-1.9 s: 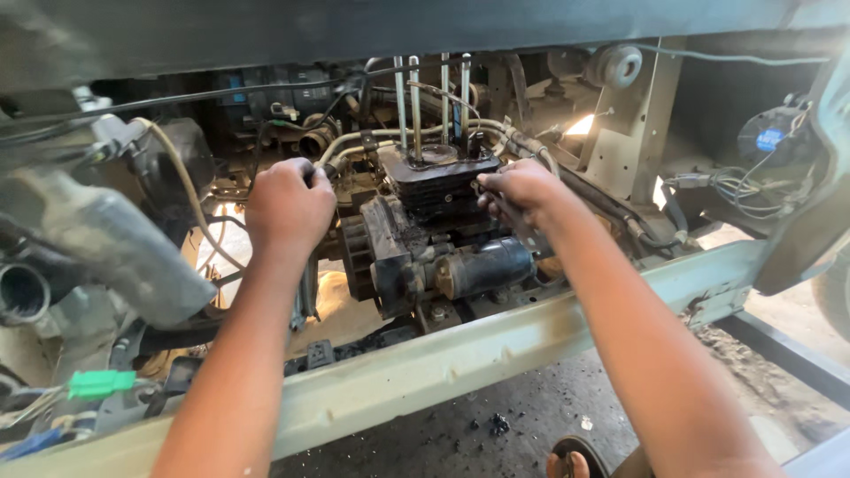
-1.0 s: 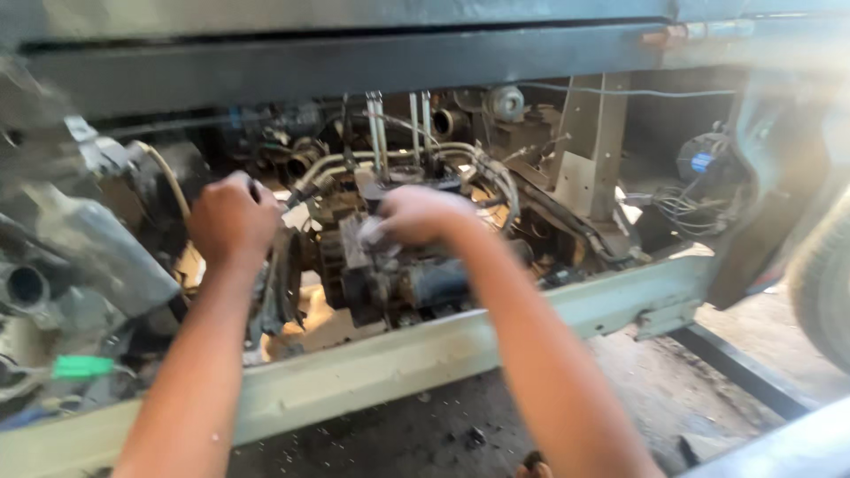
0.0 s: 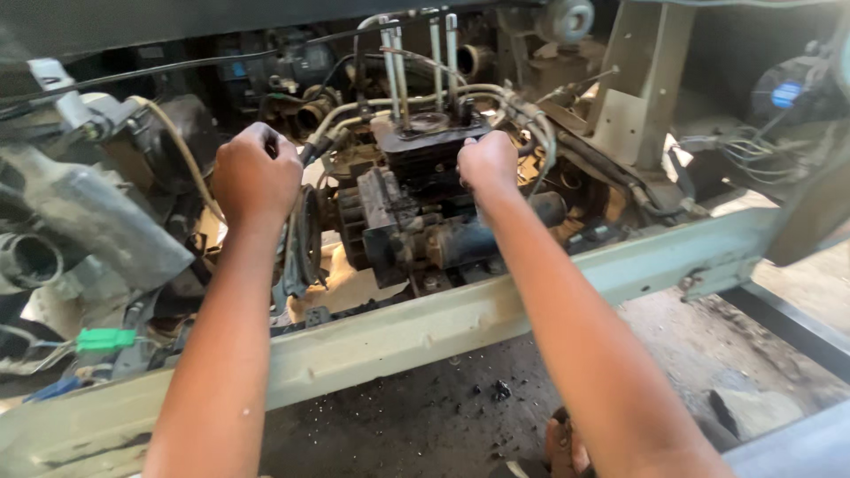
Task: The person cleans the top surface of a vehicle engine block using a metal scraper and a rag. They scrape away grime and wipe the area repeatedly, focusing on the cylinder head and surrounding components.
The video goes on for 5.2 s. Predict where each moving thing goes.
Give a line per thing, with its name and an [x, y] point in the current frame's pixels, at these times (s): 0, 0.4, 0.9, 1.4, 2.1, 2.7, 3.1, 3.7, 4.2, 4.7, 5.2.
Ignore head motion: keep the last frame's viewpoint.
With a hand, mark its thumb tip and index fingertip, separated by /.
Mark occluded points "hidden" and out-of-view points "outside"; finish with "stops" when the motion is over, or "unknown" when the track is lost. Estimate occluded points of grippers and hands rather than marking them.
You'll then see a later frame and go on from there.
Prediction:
flat metal scraper blade: [478, 210] [454, 202] [418, 191] [475, 178] [476, 167] [476, 157] [474, 159] [426, 169] [383, 177] [462, 163] [426, 170]
left hand: [283, 138]/[280, 146] [217, 106]/[214, 110] [203, 119]/[209, 121] [215, 115]/[218, 119] [200, 110]/[201, 113] [187, 119]/[192, 125] [198, 119]/[204, 124] [202, 121]/[205, 125] [174, 123]/[178, 129] [198, 128]/[201, 134] [202, 129]/[206, 133]
right hand: [465, 146]/[465, 164] [446, 153]/[453, 165] [426, 196]/[441, 197] [458, 155]/[460, 173] [293, 293]/[312, 279] [472, 151]/[482, 169] [469, 151]/[479, 170] [443, 163]/[446, 175] [391, 194]/[392, 180] [475, 174]/[478, 160] [432, 180]/[444, 167]

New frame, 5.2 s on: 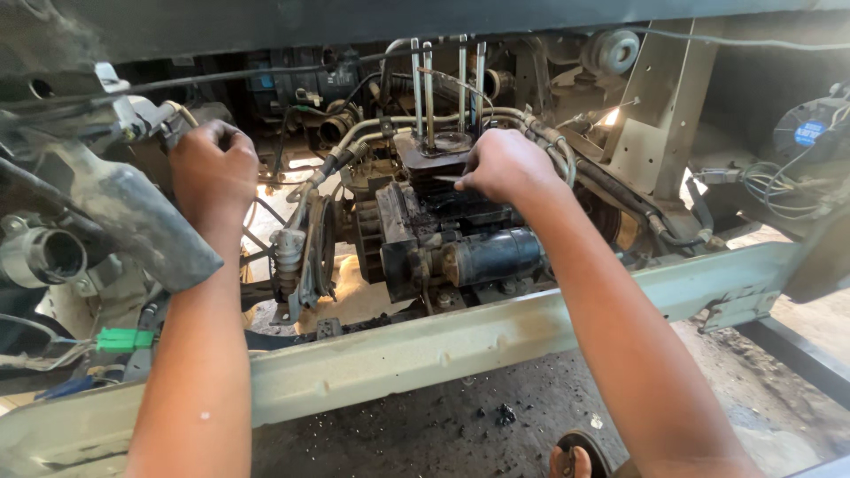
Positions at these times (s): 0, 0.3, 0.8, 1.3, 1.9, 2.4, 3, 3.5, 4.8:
flat metal scraper blade: [454, 179] [549, 165] [505, 170] [494, 169] [502, 168] [486, 171] [482, 168] hidden [528, 155]
left hand: [238, 134]/[241, 138] [238, 135]/[241, 139] [247, 140]/[249, 143] [250, 142]/[253, 145] [245, 139]/[250, 144] [253, 144]/[257, 149] [266, 154]/[266, 156] [277, 166]/[272, 170] [343, 196]/[335, 189]
right hand: [460, 188]/[471, 176] [539, 169]/[566, 163] [517, 177]/[532, 166] [500, 178]/[513, 164] [509, 179]/[521, 165] [498, 181]/[508, 166] [478, 175]/[495, 163] [559, 174]/[582, 169] [539, 152]/[532, 139]

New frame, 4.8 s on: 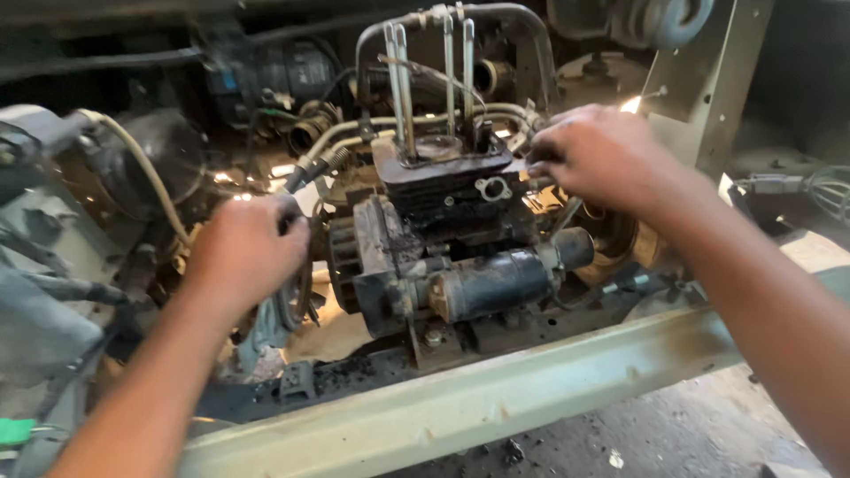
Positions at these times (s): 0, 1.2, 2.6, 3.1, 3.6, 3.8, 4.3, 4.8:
flat metal scraper blade: [534, 173] [515, 169] [521, 174] [512, 175] [512, 175] [503, 175] [525, 178] [550, 182]
left hand: [305, 227]/[297, 217] [298, 230]/[287, 220] [278, 238]/[270, 224] [283, 239]/[275, 225] [293, 243]/[280, 233] [289, 241]/[277, 231] [288, 241]/[272, 235] [285, 240]/[268, 233]
right hand: [548, 170]/[539, 153] [548, 177]/[525, 169] [532, 182]/[526, 159] [516, 177]/[535, 160] [512, 180]/[527, 159] [505, 181]/[526, 160] [502, 176]/[527, 153] [495, 177]/[517, 170]

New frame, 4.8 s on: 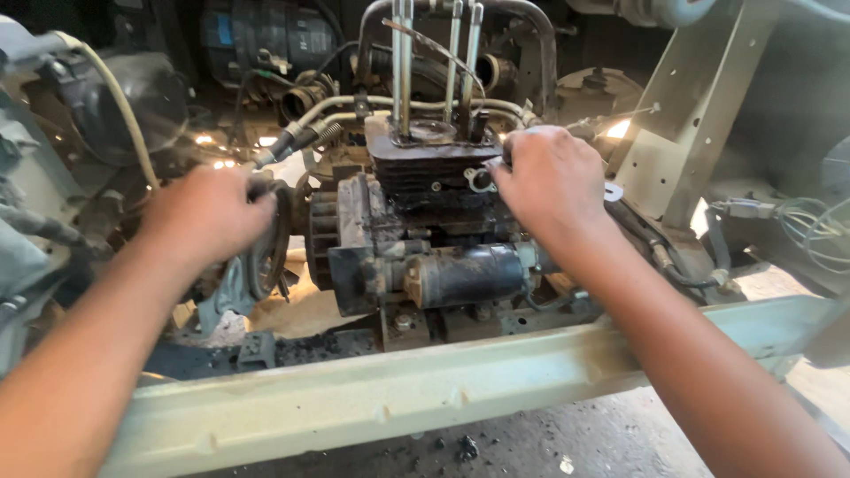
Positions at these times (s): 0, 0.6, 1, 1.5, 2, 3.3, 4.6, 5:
left hand: [268, 204]/[251, 196] [269, 204]/[253, 198] [273, 205]/[264, 197] [278, 206]/[264, 201] [276, 204]/[265, 196] [267, 203]/[248, 205] [260, 183]/[252, 186] [261, 187]/[253, 191]
right hand: [490, 165]/[513, 161] [482, 174]/[506, 167] [469, 170]/[494, 159] [471, 173]/[494, 167] [477, 169]/[499, 167] [479, 170]/[504, 166] [478, 179]/[498, 176] [479, 174]/[499, 172]

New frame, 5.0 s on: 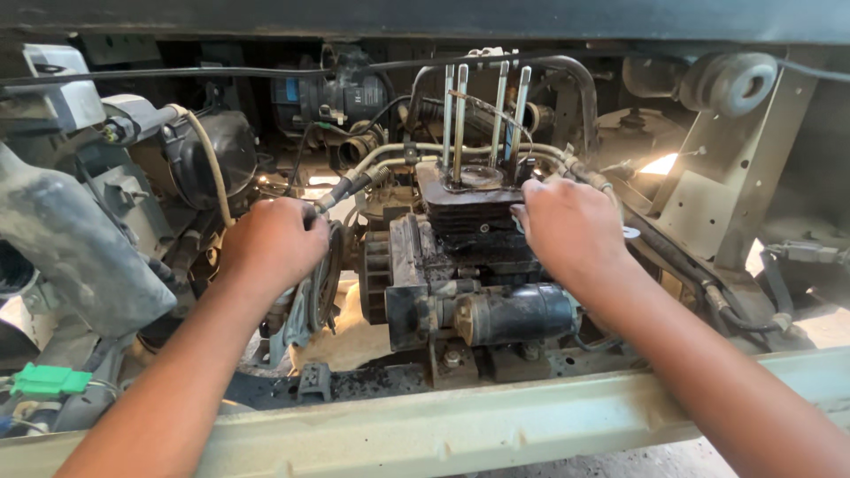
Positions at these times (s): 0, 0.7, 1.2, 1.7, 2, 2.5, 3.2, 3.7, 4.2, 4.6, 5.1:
flat metal scraper blade: [574, 220] [579, 220] [598, 218] [558, 216] [553, 212] [545, 207] [550, 210] [630, 143] [553, 186] [562, 191] [548, 198]
right hand: [519, 210]/[539, 208] [524, 210]/[541, 208] [533, 222]/[559, 218] [565, 226]/[571, 204] [556, 221]/[569, 200] [552, 215]/[562, 206] [554, 223]/[555, 207] [630, 169]/[635, 146] [548, 195]/[564, 203] [563, 191]/[573, 218] [550, 195]/[569, 205]

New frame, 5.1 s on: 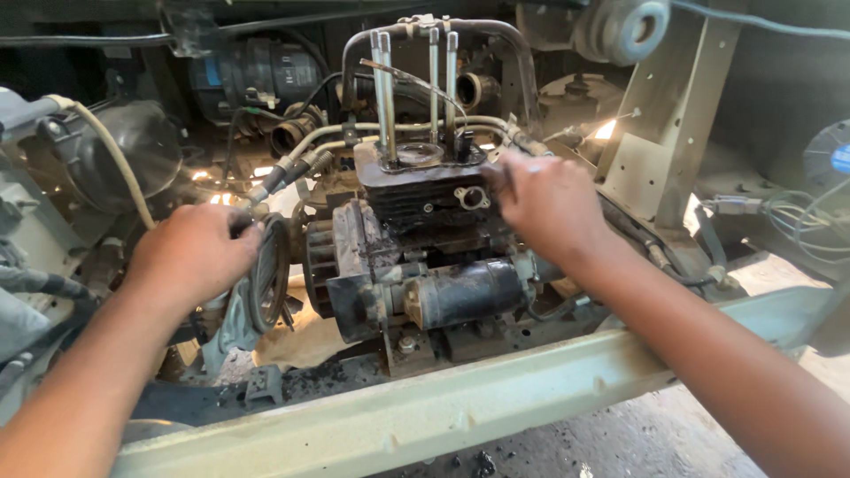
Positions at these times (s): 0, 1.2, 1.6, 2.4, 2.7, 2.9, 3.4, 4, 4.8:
left hand: [260, 230]/[245, 225] [261, 231]/[248, 224] [266, 233]/[250, 233] [272, 239]/[256, 236] [275, 239]/[260, 231] [276, 242]/[262, 235] stops
right hand: [493, 167]/[514, 175] [513, 186]/[519, 167] [502, 179]/[511, 167] [499, 178]/[511, 164] [494, 180]/[507, 164] stops

